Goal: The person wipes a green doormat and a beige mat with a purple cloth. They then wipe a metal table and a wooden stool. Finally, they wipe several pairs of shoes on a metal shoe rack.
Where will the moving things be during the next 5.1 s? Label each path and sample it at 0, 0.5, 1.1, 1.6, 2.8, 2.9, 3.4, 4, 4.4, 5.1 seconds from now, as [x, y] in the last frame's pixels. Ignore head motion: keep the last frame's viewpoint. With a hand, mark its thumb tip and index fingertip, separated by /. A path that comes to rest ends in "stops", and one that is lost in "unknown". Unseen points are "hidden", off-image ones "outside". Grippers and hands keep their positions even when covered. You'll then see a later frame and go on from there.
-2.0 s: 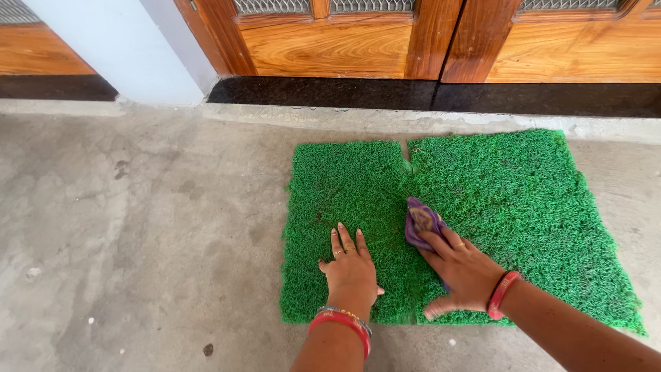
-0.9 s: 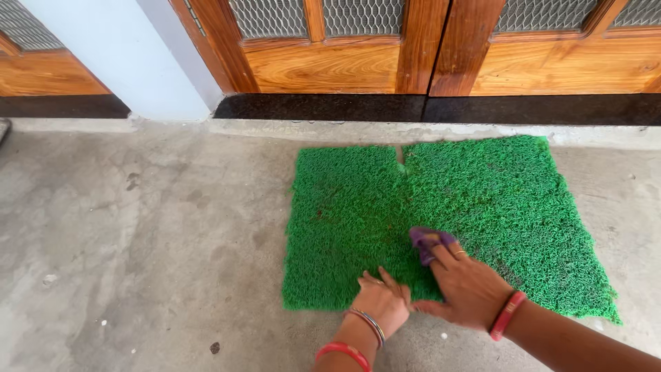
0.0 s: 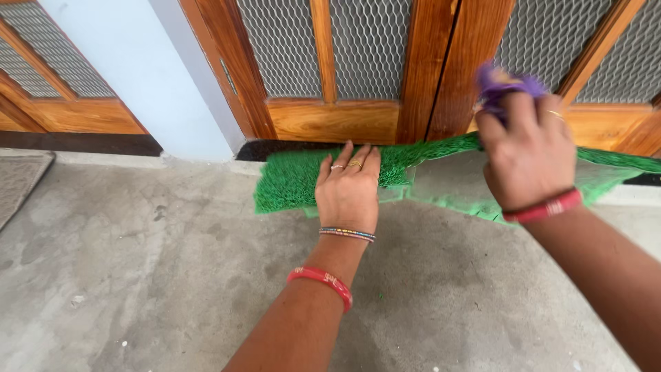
purple cloth: [508, 91] [497, 128] [486, 165] [464, 146] [404, 221] [463, 226] [322, 254] [362, 193] [395, 193] [475, 214]
green grass doormat: [423, 176] [446, 256] [417, 171] [435, 253] [403, 260] stops
left hand: [367, 170]/[371, 153] [346, 180]/[347, 173] [336, 188]/[341, 192] [327, 171]/[333, 173] [365, 237]/[364, 243] [360, 294]/[340, 266] [337, 327]/[335, 261] [337, 326]/[335, 291] [340, 326]/[335, 287] [341, 326]/[334, 267]
right hand: [499, 151]/[481, 126] [483, 210]/[473, 161] [491, 188]/[492, 154] [490, 178]/[474, 151] [415, 224]/[398, 220] [465, 236]/[454, 217] [326, 279]/[311, 265] [367, 216]/[369, 206] [389, 207]/[396, 198] [455, 220]/[463, 208]

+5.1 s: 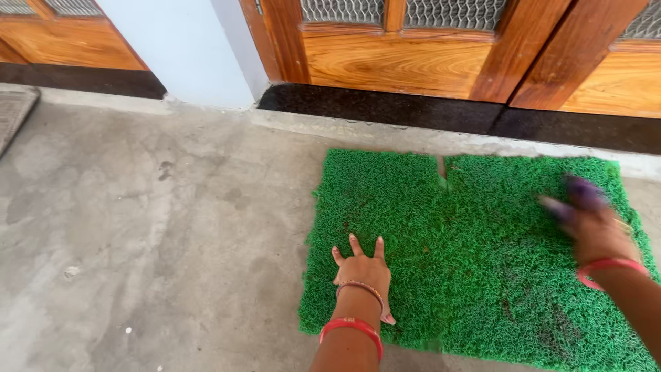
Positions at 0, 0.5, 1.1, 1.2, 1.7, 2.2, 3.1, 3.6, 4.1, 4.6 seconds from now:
purple cloth: [578, 198] [419, 250] [423, 247] [418, 244] [371, 303] outside hidden outside outside outside
beige patterned mat: [12, 112] [12, 112] [12, 112] [12, 112] [12, 112] [12, 112] [12, 112] [12, 112] [12, 112] outside
left hand: [390, 329]/[377, 251] [390, 331]/[374, 243] [372, 292]/[376, 241] [362, 290]/[364, 250] [356, 272]/[342, 265] unknown
right hand: [550, 204]/[556, 188] [428, 289]/[417, 270] [426, 285]/[419, 268] [426, 282]/[420, 263] [366, 294]/[351, 266] outside unknown

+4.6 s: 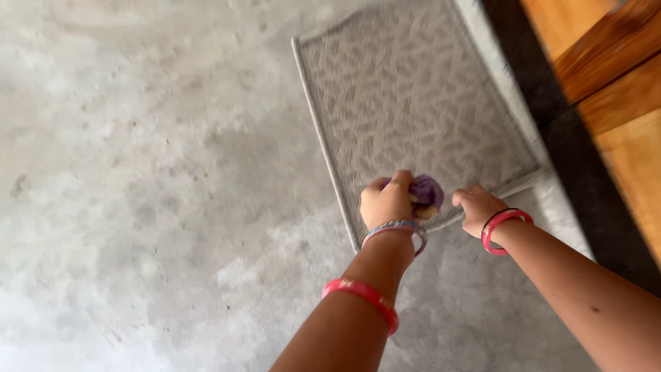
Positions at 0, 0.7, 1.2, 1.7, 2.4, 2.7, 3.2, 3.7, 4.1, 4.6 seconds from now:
purple cloth: [421, 195] [273, 71] outside hidden outside outside [109, 62] [343, 54] hidden hidden
beige patterned mat: [413, 119] [416, 38] [378, 109] [328, 18] [393, 216] outside outside outside stops
left hand: [406, 175]/[405, 180] [374, 40]/[367, 19] outside/[278, 4] unknown
right hand: [474, 218]/[458, 207] [473, 4]/outside [470, 5]/outside unknown

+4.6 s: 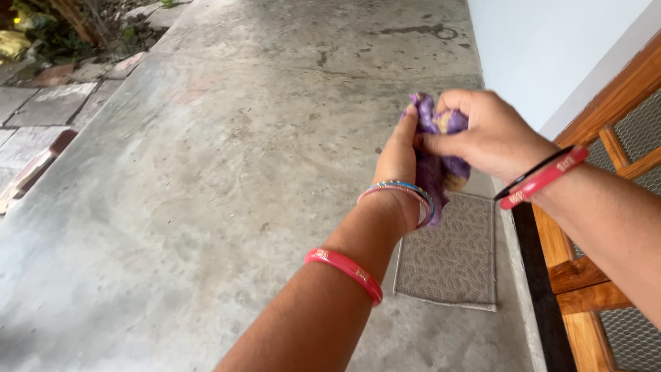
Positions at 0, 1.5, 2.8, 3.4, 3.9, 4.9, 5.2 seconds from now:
purple cloth: [438, 145] outside outside outside outside outside outside
left hand: [412, 111]/[445, 122] outside outside outside outside outside outside
right hand: [424, 146]/[438, 144] outside outside outside outside outside outside

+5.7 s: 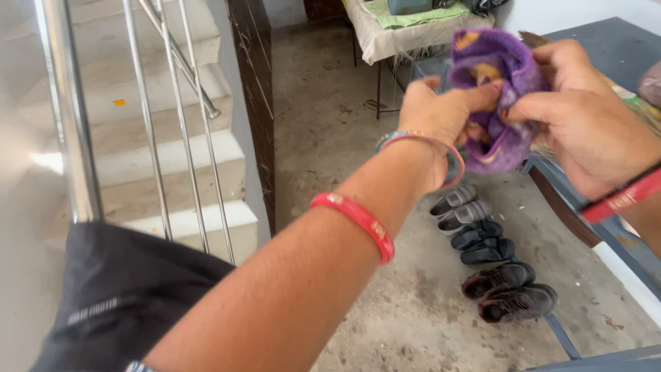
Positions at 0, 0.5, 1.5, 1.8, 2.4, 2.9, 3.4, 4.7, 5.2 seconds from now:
purple cloth: [496, 98] [472, 39] [503, 108] [559, 99] [564, 108] [536, 89] outside outside outside
yellow-handled grass broom: [620, 95] [620, 95] [620, 95] [620, 95] [620, 95] [620, 95] [627, 114] [637, 115] [619, 97]
short stick broom: [583, 115] [583, 115] [583, 115] [583, 115] [583, 115] [583, 115] [583, 115] [583, 115] [610, 135]
left hand: [499, 86]/[460, 79] [468, 17]/[452, 32] [494, 62]/[497, 62] [477, 78]/[481, 79] [475, 75]/[481, 73] [492, 65]/[495, 65] [593, 87]/[598, 88] [627, 107]/[644, 104] [639, 186]/outside
right hand: [510, 103]/[513, 58] [482, 29]/[497, 1] [479, 112]/[476, 102] [548, 111]/[554, 91] [550, 115]/[554, 100] [515, 103]/[514, 90] outside outside outside

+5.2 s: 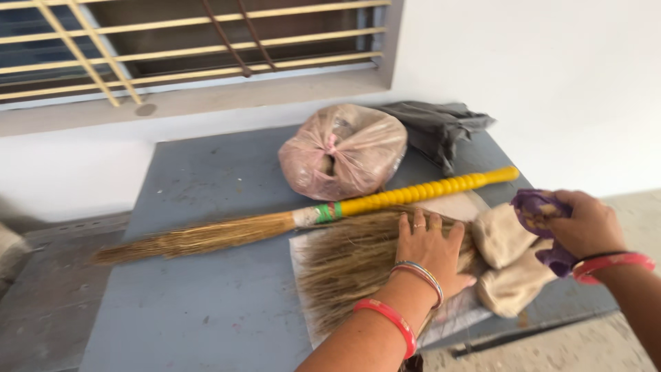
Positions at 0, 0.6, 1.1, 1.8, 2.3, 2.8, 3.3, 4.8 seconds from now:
purple cloth: [543, 222] [540, 268] [548, 279] [427, 344] [562, 275] [464, 296] [462, 324] [403, 355]
short stick broom: [382, 263] [378, 249] [383, 252] [388, 249] [378, 246] [374, 250] [378, 254] [399, 272]
cream towel with stripes: [511, 258] [539, 247] [535, 246] [547, 233] stops
white plastic sheet: [434, 315] [417, 305] [354, 306] [350, 279] [349, 273] [342, 274] [338, 274] [423, 263]
left hand: [469, 280]/[456, 222] [435, 260]/[456, 254] [457, 332]/[450, 271] [458, 258]/[449, 258] [448, 245]/[442, 244] [444, 246]/[441, 244] [443, 252]/[441, 248] [390, 301]/[384, 292]
right hand: [541, 213]/[549, 197] [541, 281]/[547, 261] [550, 284]/[559, 265] [414, 344]/[394, 321] [541, 281]/[530, 258] [457, 319]/[435, 301] [434, 350]/[408, 332] outside/[385, 363]

